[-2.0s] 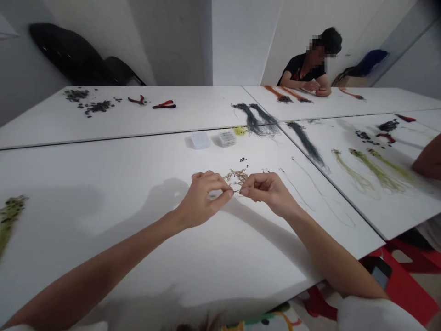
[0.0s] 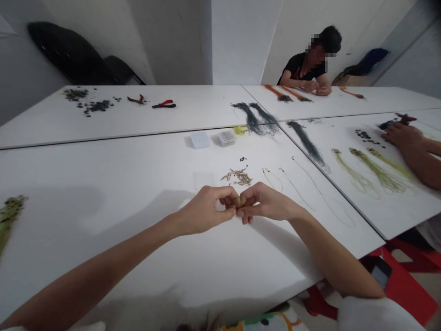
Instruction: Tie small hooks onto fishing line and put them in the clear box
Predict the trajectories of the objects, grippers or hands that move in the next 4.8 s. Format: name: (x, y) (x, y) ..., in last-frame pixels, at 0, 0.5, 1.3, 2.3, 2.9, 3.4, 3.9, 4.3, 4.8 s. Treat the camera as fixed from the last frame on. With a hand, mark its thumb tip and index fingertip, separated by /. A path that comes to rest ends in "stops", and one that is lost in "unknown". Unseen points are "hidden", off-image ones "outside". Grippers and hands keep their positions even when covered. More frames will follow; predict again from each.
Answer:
coiled fishing line rig with hook: (236, 210) (233, 214) (231, 208) (233, 194) (235, 194) (235, 187) (241, 184) stops
left hand: (236, 211)/(238, 213) (233, 214)/(236, 212) (231, 209)/(237, 202) (232, 193)/(236, 196) (235, 191)/(239, 195) (228, 185)/(230, 181) (243, 187)/(250, 191) (243, 183)/(246, 192) (239, 190)/(243, 194)
right hand: (240, 217)/(240, 219) (238, 222)/(234, 220) (237, 212)/(237, 214) (235, 199)/(237, 201) (237, 197)/(237, 200) (238, 189)/(239, 191) (244, 179)/(243, 183) stops

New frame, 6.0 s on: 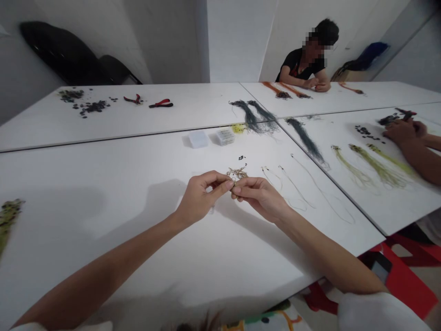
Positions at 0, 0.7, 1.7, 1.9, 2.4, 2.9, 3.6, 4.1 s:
left hand: (233, 184)/(234, 189) (232, 192)/(238, 193) (237, 191)/(239, 201) (234, 192)/(234, 205) (230, 192)/(234, 196) (229, 188)/(233, 193) (230, 187)/(231, 197) (230, 188)/(231, 198)
right hand: (235, 191)/(235, 193) (238, 185)/(237, 191) (237, 186)/(237, 193) (236, 187)/(235, 195) (234, 189)/(235, 196) (232, 196)/(232, 200) (232, 199)/(232, 200) (232, 201)/(232, 201)

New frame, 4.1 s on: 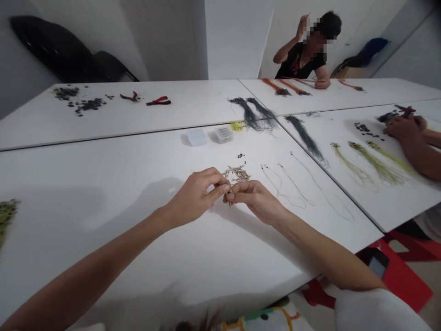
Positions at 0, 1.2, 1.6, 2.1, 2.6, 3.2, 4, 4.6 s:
coiled fishing line rig with hook: (229, 191) (232, 187) (229, 187) (223, 205) (222, 213) (221, 217) (221, 218) (215, 202)
left hand: (229, 187)/(229, 197) (232, 190)/(236, 195) (224, 187)/(226, 185) (213, 201)/(225, 194) (222, 214)/(228, 221) (221, 223)/(222, 224) (223, 223)/(222, 230) (214, 202)/(216, 212)
right hand: (231, 200)/(231, 200) (236, 186)/(236, 190) (232, 189)/(233, 192) (226, 209)/(232, 201) (225, 216)/(242, 202) (224, 222)/(236, 209) (223, 227)/(231, 215) (220, 209)/(215, 203)

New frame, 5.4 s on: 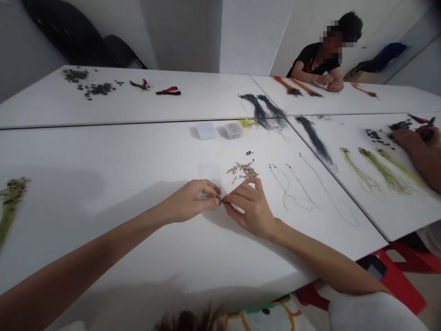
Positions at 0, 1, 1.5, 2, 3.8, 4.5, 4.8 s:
coiled fishing line rig with hook: (221, 200) (215, 200) (213, 201) (214, 201) (210, 201) stops
left hand: (222, 201)/(220, 210) (216, 201)/(212, 209) (213, 202)/(207, 211) unknown
right hand: (228, 201)/(224, 205) (220, 202)/(217, 205) (222, 210)/(213, 206) (222, 208)/(215, 207) (219, 202)/(215, 209) stops

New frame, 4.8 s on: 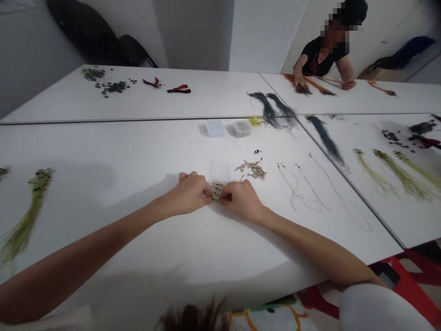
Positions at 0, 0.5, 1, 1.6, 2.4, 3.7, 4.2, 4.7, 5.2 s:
coiled fishing line rig with hook: (216, 198) (217, 197) (214, 197) (216, 197) (217, 198) (225, 199) (225, 198) (221, 201) (221, 201)
left hand: (212, 198)/(209, 205) (211, 194)/(209, 200) (209, 196)/(206, 201) (211, 194)/(207, 201) (207, 194)/(211, 196) (219, 202)/(224, 201) (222, 194)/(224, 195) (223, 195)/(220, 188) (225, 195)/(219, 188)
right hand: (226, 199)/(224, 205) (226, 199)/(224, 205) (226, 199)/(224, 205) (226, 199)/(224, 206) (227, 199)/(226, 205) (235, 204)/(228, 202) (228, 194)/(229, 196) (231, 191)/(234, 194) (227, 196)/(235, 198)

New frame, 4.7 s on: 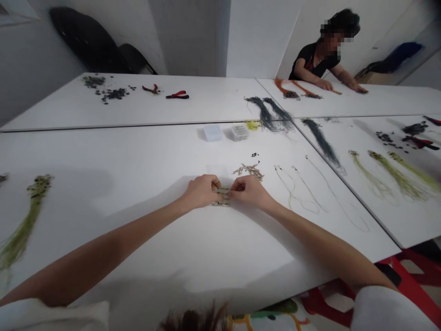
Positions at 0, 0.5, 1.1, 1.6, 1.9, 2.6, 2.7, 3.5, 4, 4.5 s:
left hand: (222, 198)/(219, 191) (223, 199)/(218, 192) (219, 201)/(217, 201) (221, 197)/(217, 198) (223, 197)/(216, 201) (223, 198)/(214, 199) (224, 198)/(215, 200) (225, 198)/(215, 199) (214, 211)/(211, 200) (209, 204)/(202, 205)
right hand: (229, 195)/(232, 197) (226, 200)/(234, 201) (231, 186)/(232, 185) (230, 199)/(227, 201) (229, 199)/(227, 201) (223, 200)/(235, 206) (224, 201)/(234, 207) (225, 201)/(236, 203) (234, 165)/(234, 163) (227, 197)/(225, 198)

